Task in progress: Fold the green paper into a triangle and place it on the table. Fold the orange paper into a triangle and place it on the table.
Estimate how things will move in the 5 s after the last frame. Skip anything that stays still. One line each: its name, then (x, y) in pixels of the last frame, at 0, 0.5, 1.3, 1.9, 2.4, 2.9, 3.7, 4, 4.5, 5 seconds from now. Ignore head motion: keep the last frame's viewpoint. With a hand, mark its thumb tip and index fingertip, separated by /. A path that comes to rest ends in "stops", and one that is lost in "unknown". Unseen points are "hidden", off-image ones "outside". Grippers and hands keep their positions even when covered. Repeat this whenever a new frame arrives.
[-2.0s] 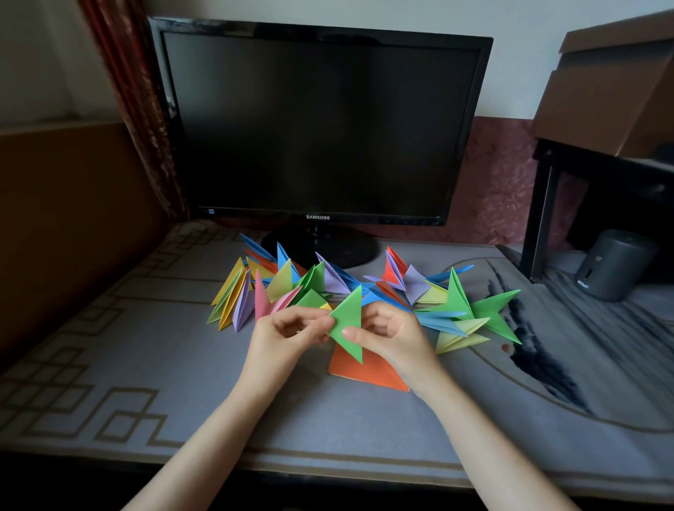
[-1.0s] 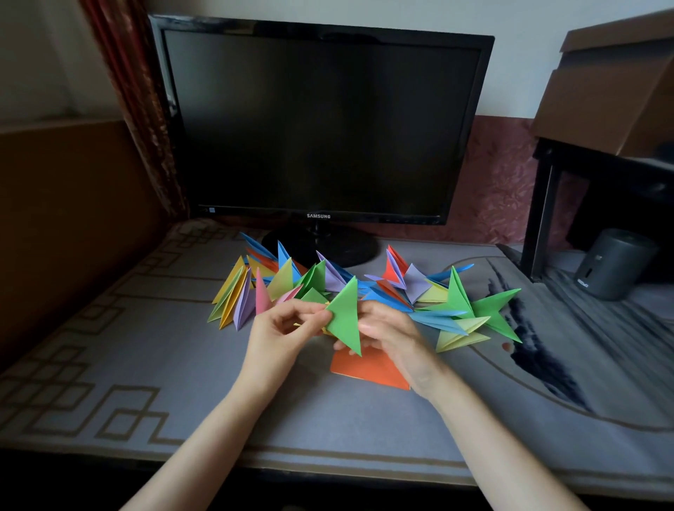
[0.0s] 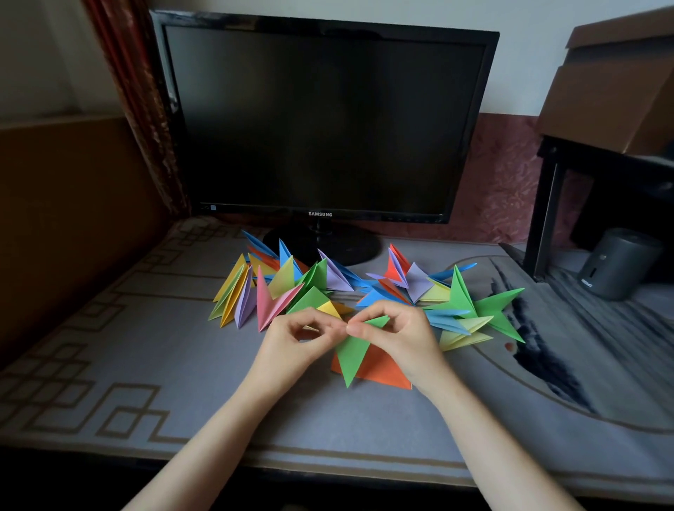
green paper: (354, 349) (339, 343) (335, 338) (350, 328) (306, 322) (309, 324) (313, 348) (314, 358) stops
orange paper: (376, 367) (376, 367) (376, 367) (376, 367) (370, 354) (377, 350) (356, 340) (342, 322) (336, 314) (349, 310)
left hand: (343, 328)/(348, 329) (339, 319)/(343, 317) (335, 319)/(329, 295) (336, 333)/(335, 320) (289, 319)/(289, 310) (307, 318)/(299, 300) (337, 309)/(336, 306) (323, 314)/(318, 293) (314, 311)/(317, 297) (340, 327)/(335, 308)
right hand: (346, 329)/(349, 325) (350, 324)/(351, 319) (346, 325)/(372, 324) (355, 318)/(358, 318) (363, 333)/(374, 310) (382, 321)/(388, 318) (367, 310)/(376, 306) (382, 297)/(363, 284) (350, 335)/(337, 319) (357, 318)/(372, 307)

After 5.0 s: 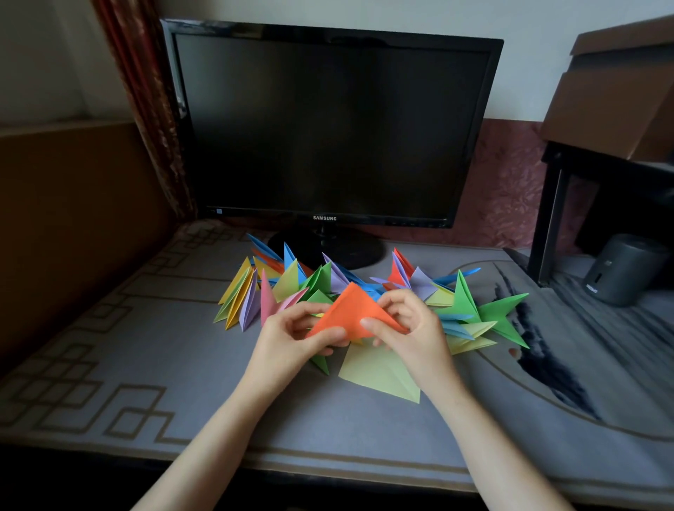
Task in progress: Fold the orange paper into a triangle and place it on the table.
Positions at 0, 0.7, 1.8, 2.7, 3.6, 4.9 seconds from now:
orange paper: (354, 314) (360, 320) (358, 328) (353, 323) (357, 311) (352, 351)
left hand: (344, 330)/(339, 312) (345, 337)/(344, 323) (334, 323)/(335, 306) (333, 320)/(334, 317) (339, 325)/(343, 313) (349, 334)/(350, 336)
right hand: (361, 322)/(375, 311) (351, 338)/(359, 328) (357, 336)/(354, 328) (350, 321)/(351, 313) (355, 325)/(365, 314) (351, 329)/(353, 326)

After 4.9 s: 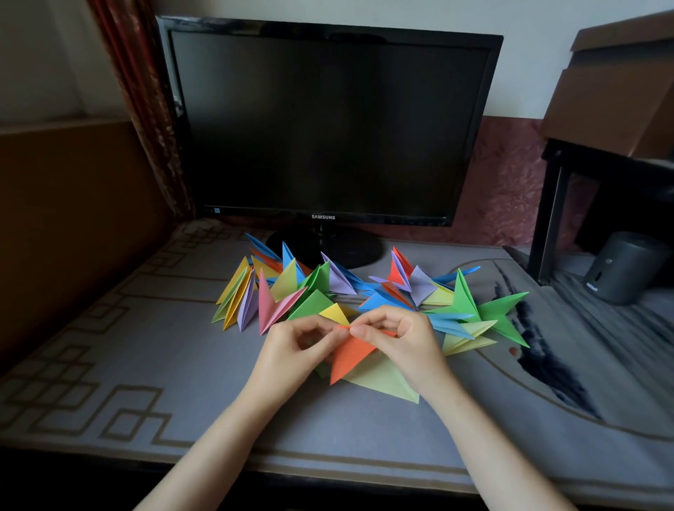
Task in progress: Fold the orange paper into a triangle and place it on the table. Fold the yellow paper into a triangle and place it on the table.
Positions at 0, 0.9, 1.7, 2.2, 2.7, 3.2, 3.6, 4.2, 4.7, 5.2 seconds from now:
orange paper: (351, 352) (359, 325) (383, 319) (397, 302) stops
pale yellow paper: (380, 373) (380, 373) (384, 365) (383, 352) (353, 316) (351, 322) (343, 317) (356, 310) (355, 315) (353, 306)
left hand: (348, 334)/(348, 336) (332, 333)/(339, 320) (373, 387)/(379, 358) (359, 345)/(362, 334) (318, 310)/(324, 311) (331, 314)/(331, 312) (319, 312)/(325, 304) (349, 322)/(344, 312) (339, 328)/(338, 314) (343, 331)/(330, 299)
right hand: (350, 329)/(351, 326) (372, 325)/(374, 322) (401, 314)/(401, 315) (408, 291)/(398, 295) (365, 322)/(379, 333) (369, 314)/(366, 298) (370, 337)/(348, 315) (365, 318)/(374, 313) (367, 321)/(374, 316) (371, 313)/(373, 312)

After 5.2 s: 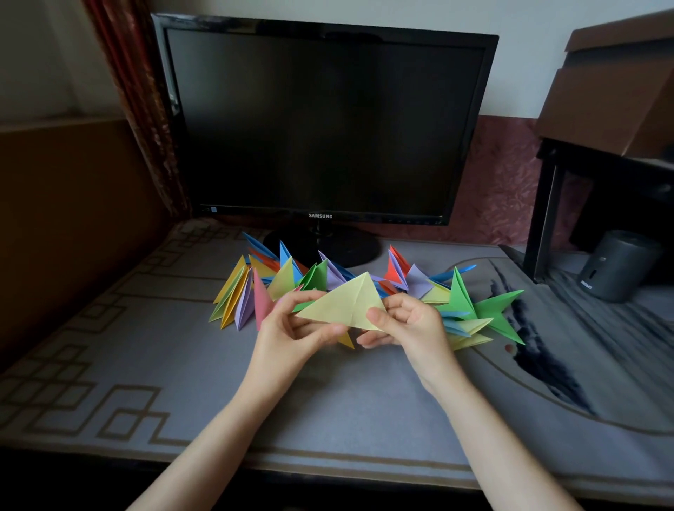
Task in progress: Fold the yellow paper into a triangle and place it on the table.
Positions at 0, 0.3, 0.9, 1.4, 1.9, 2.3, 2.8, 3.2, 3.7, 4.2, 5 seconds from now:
pale yellow paper: (351, 305) (348, 309) (340, 321) (344, 308) (348, 314) (352, 310) (340, 315) (349, 343) (338, 344) (360, 364) (373, 354)
left hand: (341, 329)/(327, 297) (334, 321)/(331, 309) (330, 317)/(328, 301) (327, 311)/(340, 308) (340, 328)/(339, 315) (343, 328)/(340, 324) (323, 310)/(330, 311) (341, 324)/(345, 324) (337, 322)/(342, 321) (361, 344)/(364, 337) (355, 354)/(367, 342)
right hand: (368, 311)/(370, 310) (356, 317)/(361, 318) (377, 323)/(344, 314) (353, 325)/(357, 324) (353, 326)/(356, 324) (344, 336)/(348, 322) (340, 343)/(340, 313) (350, 329)/(353, 326) (357, 329)/(357, 327) (381, 357)/(380, 355) (381, 350)/(385, 346)

